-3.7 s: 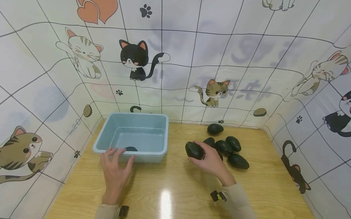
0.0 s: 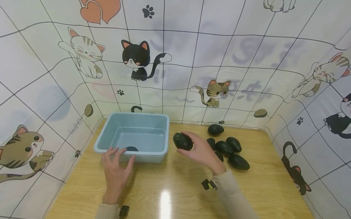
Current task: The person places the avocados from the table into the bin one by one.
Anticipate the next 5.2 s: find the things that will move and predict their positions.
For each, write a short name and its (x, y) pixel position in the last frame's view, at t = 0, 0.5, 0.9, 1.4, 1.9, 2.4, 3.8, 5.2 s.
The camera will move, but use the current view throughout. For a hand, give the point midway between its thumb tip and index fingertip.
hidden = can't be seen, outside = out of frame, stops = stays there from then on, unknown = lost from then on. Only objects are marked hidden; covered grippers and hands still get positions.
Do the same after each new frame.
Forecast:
dark green avocado: (183, 142) (180, 139) (179, 138) (175, 137) (170, 138) (168, 137) (160, 138) (155, 138)
right hand: (181, 141) (178, 139) (177, 137) (173, 137) (169, 138) (167, 138) (159, 139) (174, 132)

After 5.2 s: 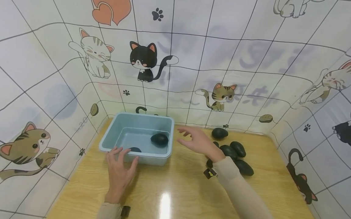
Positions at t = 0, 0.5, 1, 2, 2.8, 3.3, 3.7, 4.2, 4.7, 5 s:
right hand: (179, 134) (182, 134) (183, 136) (186, 139) (186, 142) (188, 145) (192, 148) (195, 152) (199, 153) (202, 153)

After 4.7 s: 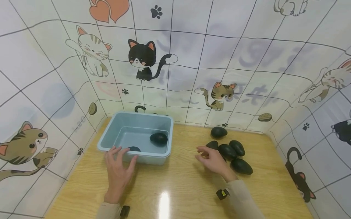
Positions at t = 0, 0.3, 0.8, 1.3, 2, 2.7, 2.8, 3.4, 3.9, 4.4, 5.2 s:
right hand: (198, 152) (201, 152) (210, 153) (212, 160) (214, 164) (215, 165) (216, 165) (215, 163) (215, 161) stops

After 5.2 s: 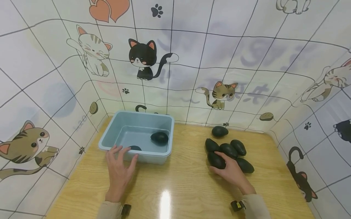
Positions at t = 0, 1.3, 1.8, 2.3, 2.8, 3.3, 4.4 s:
dark green avocado: (216, 161) (215, 158) (214, 157) (213, 156) stops
right hand: (215, 159) (213, 157) (213, 156) (212, 155) (210, 155) stops

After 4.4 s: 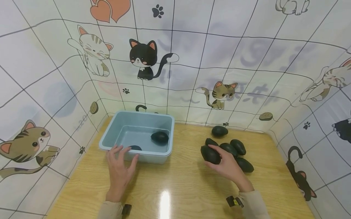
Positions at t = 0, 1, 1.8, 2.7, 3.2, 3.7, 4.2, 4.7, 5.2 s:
dark green avocado: (211, 155) (209, 153) (208, 151) (204, 147) (200, 145) (196, 143) (191, 140) (186, 140) (184, 139)
right hand: (209, 154) (207, 153) (206, 150) (201, 146) (197, 145) (194, 143) (189, 140) (184, 139) (181, 138)

